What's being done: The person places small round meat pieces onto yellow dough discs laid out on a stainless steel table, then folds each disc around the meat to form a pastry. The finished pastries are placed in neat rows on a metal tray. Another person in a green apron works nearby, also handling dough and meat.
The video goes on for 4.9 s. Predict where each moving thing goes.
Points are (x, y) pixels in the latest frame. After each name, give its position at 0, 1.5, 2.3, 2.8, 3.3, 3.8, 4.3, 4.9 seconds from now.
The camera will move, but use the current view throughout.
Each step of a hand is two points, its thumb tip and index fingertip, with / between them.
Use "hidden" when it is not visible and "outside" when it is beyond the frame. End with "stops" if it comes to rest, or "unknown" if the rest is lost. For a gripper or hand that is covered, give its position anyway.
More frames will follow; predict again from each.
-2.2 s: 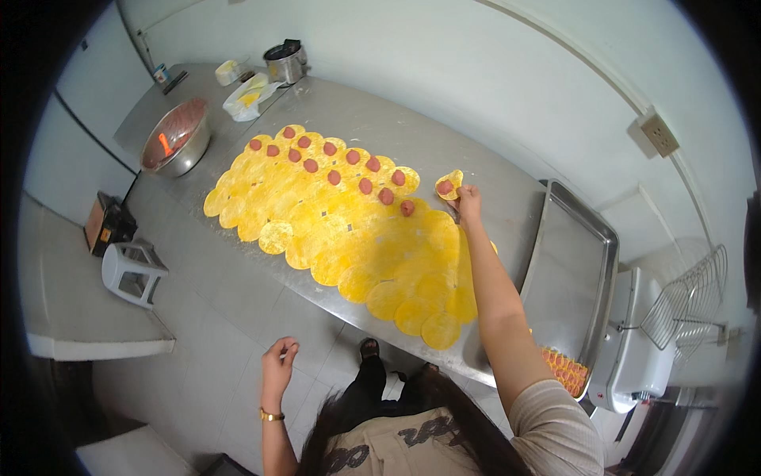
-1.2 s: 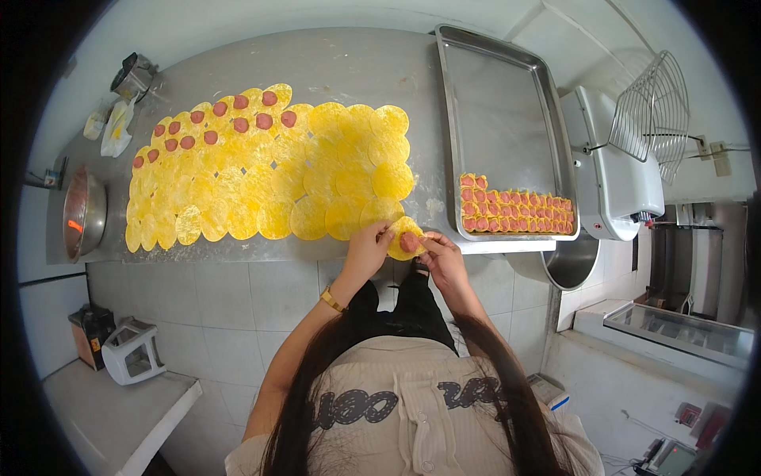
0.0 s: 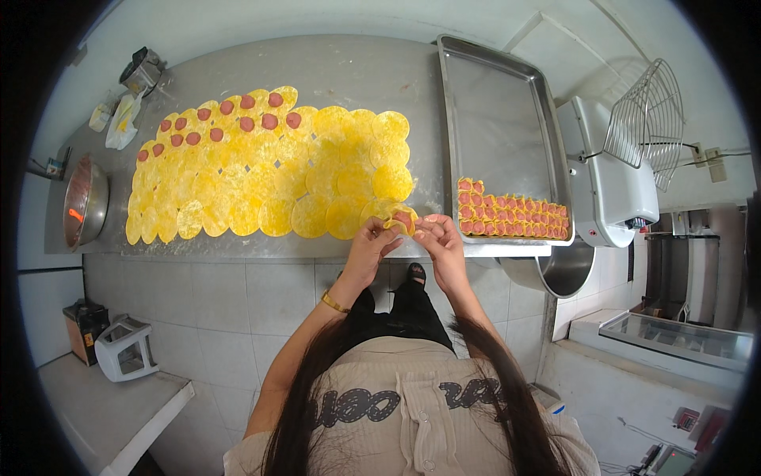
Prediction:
yellow dough wrapper with meat filling: (402, 221) (410, 239) (416, 237) (410, 237) (494, 178) (484, 187) stops
left hand: (396, 228)/(390, 228) (408, 253)/(400, 240) (409, 244)/(403, 233) (397, 240)/(394, 226) (352, 253)/(346, 243) (375, 282)/(366, 274) (375, 302)/(365, 294) (307, 299)/(296, 290)
right hand: (419, 232)/(423, 219) (418, 247)/(412, 230) (419, 245)/(416, 228) (416, 245)/(409, 231) (485, 187)/(484, 173) (480, 193)/(467, 187) (479, 187)/(464, 184) (436, 124)/(428, 117)

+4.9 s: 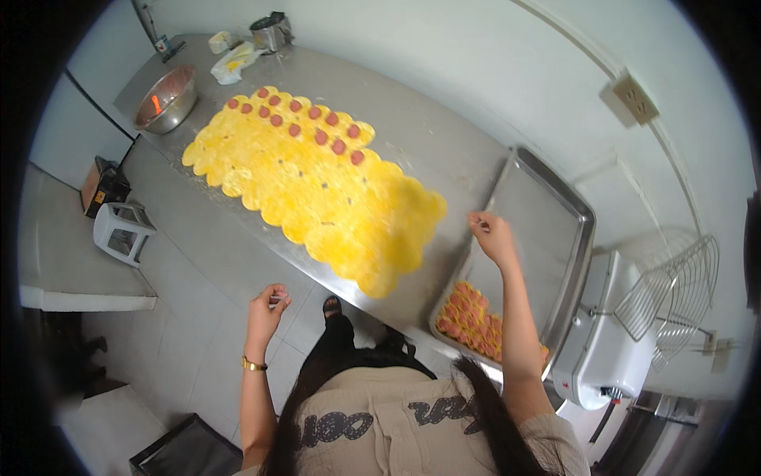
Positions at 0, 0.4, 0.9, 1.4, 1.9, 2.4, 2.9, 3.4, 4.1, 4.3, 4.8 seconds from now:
yellow dough wrapper with meat filling: (357, 132) (361, 135) (393, 142) (383, 284) (383, 295) (377, 293) (382, 284) (387, 295) (392, 309) stops
left hand: (286, 301)/(283, 289) (235, 298)/(231, 292) (299, 227)/(302, 218) (371, 275)/(376, 269) (366, 293)/(377, 281) (369, 289)/(376, 279) (374, 282)/(373, 278) (376, 299)/(376, 288) (384, 313)/(390, 297) stops
right hand: (471, 224)/(468, 214) (378, 141)/(384, 139) (412, 154)/(413, 149) (400, 293)/(396, 285) (390, 307)/(393, 296) (384, 300)/(388, 290) (383, 302)/(394, 288) (391, 308)/(399, 296) (395, 320)/(400, 306) stops

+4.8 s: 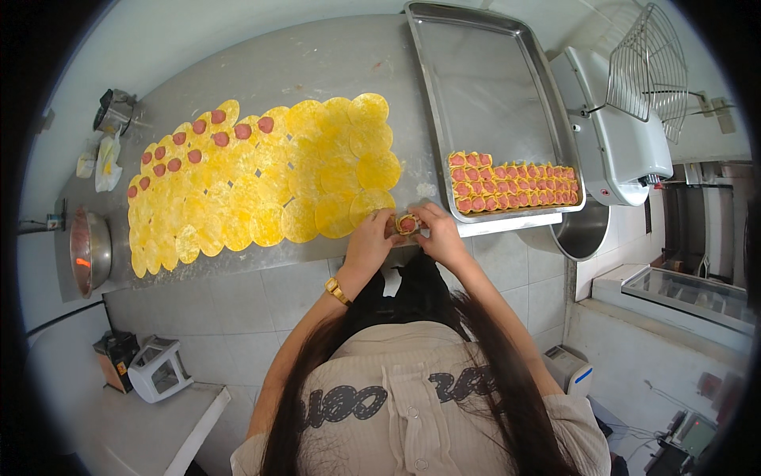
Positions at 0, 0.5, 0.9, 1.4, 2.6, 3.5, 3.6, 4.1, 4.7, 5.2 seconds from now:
yellow dough wrapper with meat filling: (407, 224) (407, 228) (410, 230) (410, 224) (417, 217) (504, 165) (503, 164) stops
left hand: (402, 234)/(392, 221) (404, 239)/(398, 225) (403, 241)/(399, 225) (405, 232)/(400, 218) (385, 234)/(379, 223) (385, 319)/(376, 315) (387, 318)/(378, 314) (380, 314)/(368, 311) (361, 325)/(349, 320) (361, 340)/(350, 335)
right hand: (419, 232)/(409, 217) (417, 233)/(406, 214) (422, 234)/(412, 212) (418, 232)/(414, 210) (426, 219)/(417, 205) (488, 167)/(477, 161) (489, 166)/(481, 162) (482, 138)/(472, 137) (485, 147)/(475, 143) (483, 155)/(467, 152)

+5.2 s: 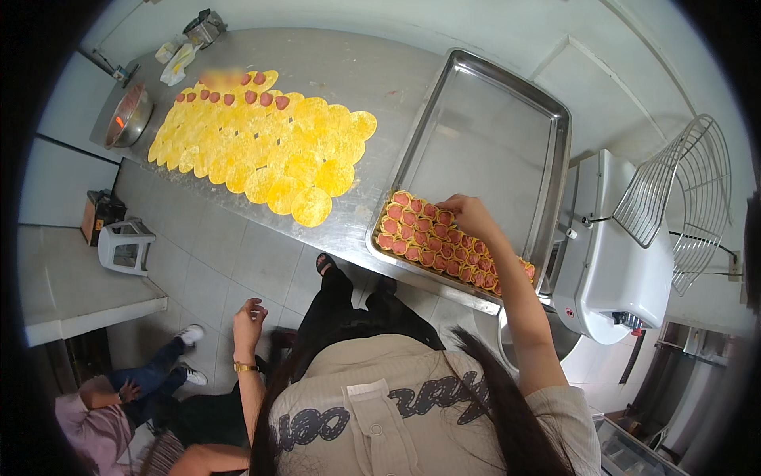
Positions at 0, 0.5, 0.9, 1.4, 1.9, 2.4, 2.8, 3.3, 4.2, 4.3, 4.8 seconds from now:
yellow dough wrapper with meat filling: (263, 79) (263, 79) (263, 79) (263, 79) (266, 81) (291, 73) (277, 96) (302, 192) (340, 229) (340, 228) (336, 218)
left hand: (264, 312)/(259, 303) (266, 313)/(261, 303) (261, 301)/(256, 290) (224, 246)/(222, 235) (190, 220)/(189, 212) (196, 194)/(199, 187) (253, 128)/(270, 127) (304, 180)/(315, 179) (342, 220)/(349, 219) (342, 225)/(350, 223) (339, 219)/(343, 214)
right hand: (454, 215)/(439, 205) (449, 217)/(430, 203) (458, 218)/(444, 209) (465, 203)/(461, 197) (296, 88)/(307, 84) (316, 70)/(318, 71) (317, 100)/(309, 96) (329, 199)/(333, 181) (363, 246)/(372, 240) (359, 247)/(369, 239) (354, 238)/(361, 233)

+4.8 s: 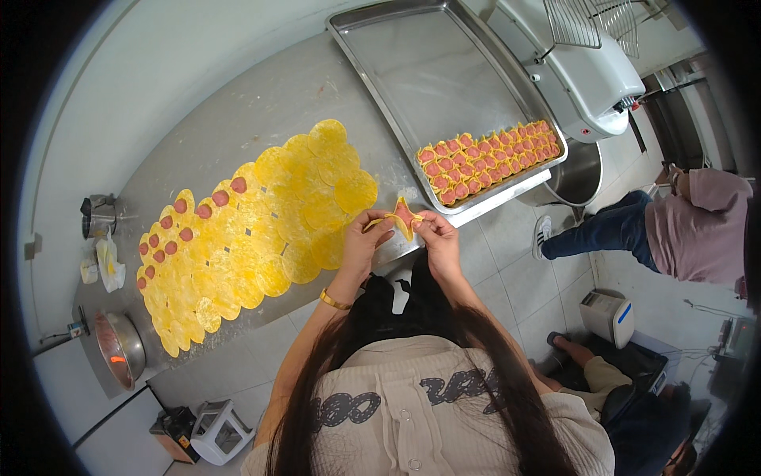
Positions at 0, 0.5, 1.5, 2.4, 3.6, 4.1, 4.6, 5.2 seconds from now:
yellow dough wrapper with meat filling: (403, 218) (391, 210) (412, 233) stops
left hand: (390, 221)/(387, 215) (385, 220)/(378, 217) (409, 244)/(401, 230) (405, 243)/(395, 240) (409, 247)/(402, 231) (408, 244)/(400, 231) stops
right hand: (415, 222)/(414, 214) (407, 226)/(408, 212) (420, 240)/(418, 224) (423, 247)/(424, 230) (418, 242)/(414, 224) (422, 241)/(417, 223) stops

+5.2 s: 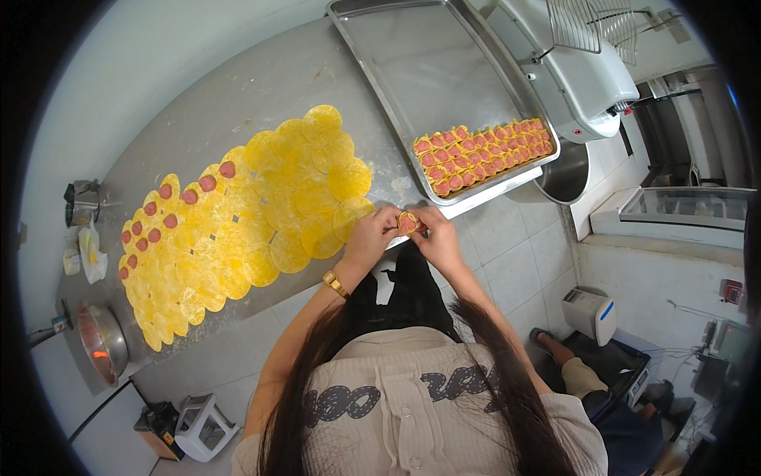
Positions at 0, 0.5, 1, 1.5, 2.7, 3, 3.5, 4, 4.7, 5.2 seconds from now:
yellow dough wrapper with meat filling: (408, 223) (405, 218) (404, 214) (403, 212) (460, 120) (456, 131) stops
left hand: (404, 231)/(396, 218) (401, 227)/(394, 214) (397, 223)/(393, 210) (395, 218)/(392, 204) (384, 225)/(380, 220) (375, 247)/(373, 242) (383, 247)/(381, 242) (373, 257)/(372, 252) (367, 261)/(368, 255) (360, 265)/(361, 259)
right hand: (413, 233)/(409, 208) (413, 226)/(408, 204) (414, 223)/(407, 202) (414, 226)/(405, 200) (465, 127)/(454, 115) (466, 130)/(447, 127) (467, 134)/(451, 131) (467, 131)/(453, 131) stops

